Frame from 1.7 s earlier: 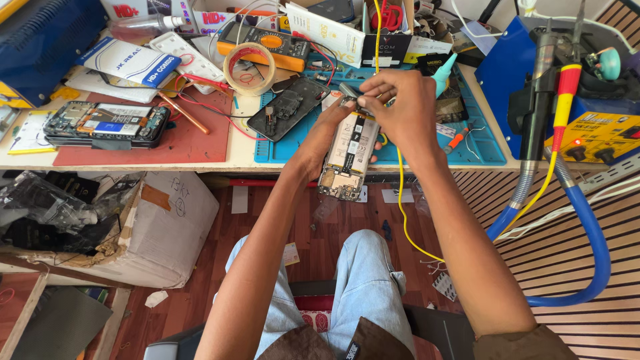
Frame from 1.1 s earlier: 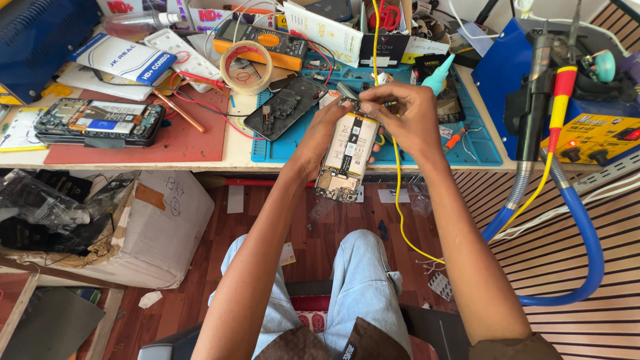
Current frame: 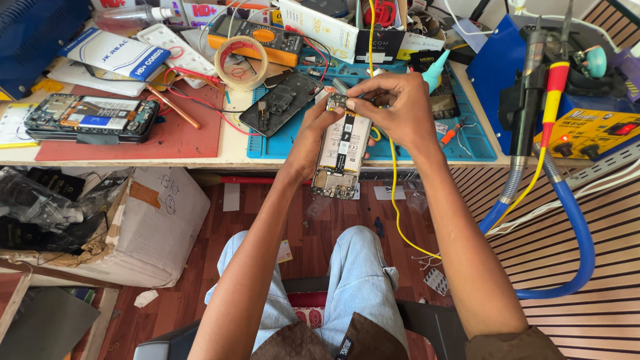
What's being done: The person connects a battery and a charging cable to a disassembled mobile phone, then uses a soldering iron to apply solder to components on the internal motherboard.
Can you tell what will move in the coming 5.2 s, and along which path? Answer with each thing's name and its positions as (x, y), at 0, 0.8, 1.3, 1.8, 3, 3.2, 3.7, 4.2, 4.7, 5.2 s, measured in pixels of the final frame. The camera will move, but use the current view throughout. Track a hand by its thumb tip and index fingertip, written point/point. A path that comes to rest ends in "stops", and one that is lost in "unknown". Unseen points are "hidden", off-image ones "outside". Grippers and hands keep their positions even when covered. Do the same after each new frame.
left hand: (341, 110)/(354, 98) (339, 104)/(356, 104) (340, 105)/(355, 101) (345, 108)/(358, 105) (335, 106)/(348, 108) (332, 105)/(341, 104) (336, 104)/(349, 108) (338, 106)/(350, 110) (341, 106)/(351, 120) (341, 106)/(351, 122)
right hand: (351, 103)/(350, 91) (351, 106)/(350, 95) (351, 107)/(349, 97) (354, 100)/(348, 90) (352, 110)/(346, 101) (352, 110)/(345, 103) (351, 115)/(349, 105) (353, 117)/(349, 107) (354, 116)/(352, 106) (351, 113)/(354, 103)

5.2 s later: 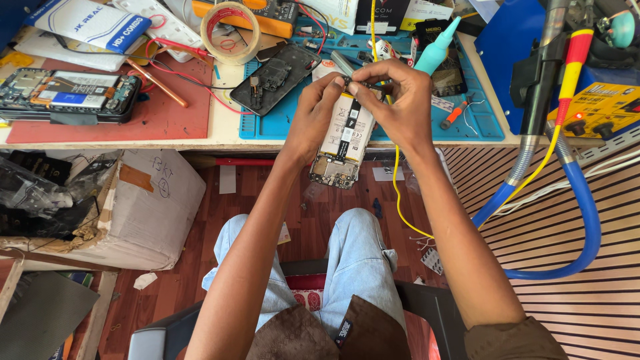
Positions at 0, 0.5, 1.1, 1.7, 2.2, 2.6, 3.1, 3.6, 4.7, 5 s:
disassembled smartphone: (344, 136) (343, 135) (344, 131) (344, 129) (348, 132) (345, 134) (345, 140) (468, 271) (496, 303) (528, 301)
white charging cables: (552, 186) (552, 186) (552, 186) (552, 186) (552, 186) (552, 186) (552, 186) (552, 186) (633, 318) outside
left hand: (341, 79)/(352, 97) (343, 83)/(355, 91) (331, 79)/(338, 73) (350, 81)/(359, 88) (360, 83)/(364, 93) (360, 84)/(365, 93) (357, 88)/(360, 78) (529, 269)/(516, 253) (547, 299)/(533, 290) (594, 289)/(575, 292)
right hand: (353, 86)/(356, 75) (353, 78)/(357, 74) (357, 78)/(350, 67) (389, 90)/(383, 81) (395, 89)/(385, 86) (393, 88)/(382, 85) (530, 111)/(493, 113) (596, 264)/(582, 266) (540, 280)/(525, 282) (607, 268)/(590, 262)

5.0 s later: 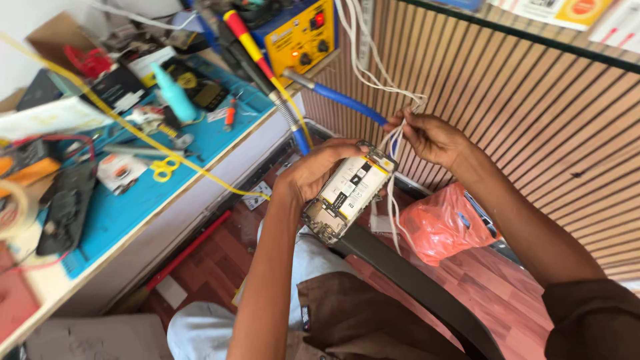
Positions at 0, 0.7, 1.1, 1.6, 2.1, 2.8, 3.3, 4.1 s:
disassembled smartphone: (349, 194) (293, 167) (171, 206) (140, 254) (124, 252) (129, 238) (134, 244) (145, 239)
white charging cables: (402, 125) (322, 195) (314, 108) (261, 103) (265, 153) (240, 139) (234, 154) (235, 155)
left hand: (364, 153)/(374, 158) (302, 113)/(317, 120) (155, 141)/(196, 136) (124, 203)/(151, 188) (96, 207)/(104, 193) (115, 197)/(127, 189) (130, 212)/(137, 198) (138, 204)/(148, 183)
right hand: (410, 112)/(400, 117) (304, 221)/(303, 219) (279, 118)/(284, 155) (121, 74)/(147, 117) (148, 177)/(147, 181) (136, 168)/(136, 152) (139, 191)/(139, 182) (138, 186)/(149, 179)

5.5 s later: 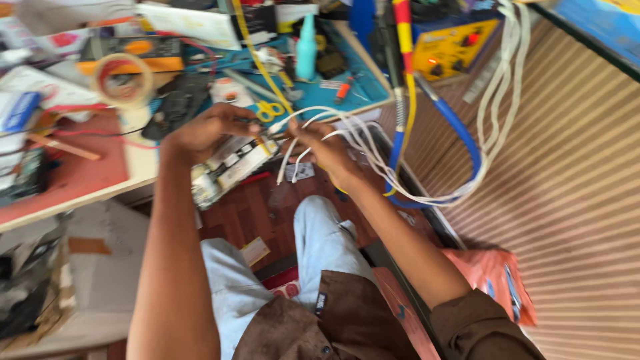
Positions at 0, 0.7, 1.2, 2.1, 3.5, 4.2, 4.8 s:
disassembled smartphone: (235, 166) (359, 147) (402, 155) (406, 156) (262, 62) (221, 42) (216, 50)
white charging cables: (375, 155) (432, 212) (473, 153) (469, 151) (407, 191) (373, 170) (362, 173)
left hand: (255, 134)/(265, 129) (391, 133)/(392, 121) (435, 148)/(432, 144) (440, 149)/(438, 143) (196, 6)/(225, 42) (185, 67)/(221, 56) (183, 67)/(221, 65)
right hand: (294, 133)/(291, 138) (352, 276)/(377, 262) (475, 118)/(486, 144) (488, 112)/(487, 135) (286, 126)/(295, 123) (240, 99)/(243, 89) (229, 107)/(228, 93)

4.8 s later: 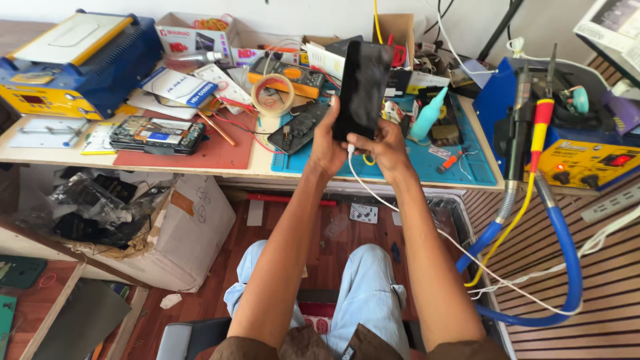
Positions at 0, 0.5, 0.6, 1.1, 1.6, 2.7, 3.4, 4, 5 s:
disassembled smartphone: (362, 92) (361, 100) (361, 102) (359, 102) (358, 106) (354, 105) (355, 104) (351, 103) (349, 107)
left hand: (332, 97)/(359, 104) (335, 105)/(362, 107) (334, 107)/(357, 107) (329, 102)/(368, 107) (330, 105)/(358, 108) (326, 104)/(352, 109) (323, 104)/(371, 103) stops
right hand: (351, 138)/(354, 126) (354, 146)/(356, 134) (353, 147)/(358, 135) (352, 149)/(357, 138) (351, 151)/(356, 140) (347, 152)/(353, 141) (349, 150)/(356, 140) (346, 150)/(352, 138) (449, 105)/(405, 138)

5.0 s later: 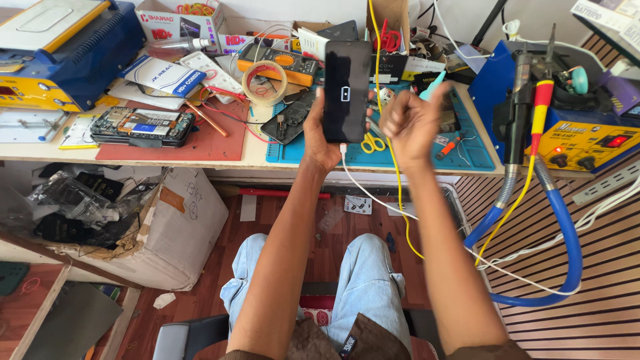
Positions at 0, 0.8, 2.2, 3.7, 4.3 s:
white charging cables: (440, 230) (443, 231) (453, 241) (453, 238) (458, 255)
left hand: (316, 87)/(359, 86) (322, 84)/(362, 83) (325, 88)/(356, 91) (321, 91)/(357, 95) (369, 106)/(343, 84)
right hand: (451, 87)/(405, 123) (447, 97)/(407, 137) (396, 102)/(385, 133) (348, 140)/(361, 117) (355, 124)/(360, 106)

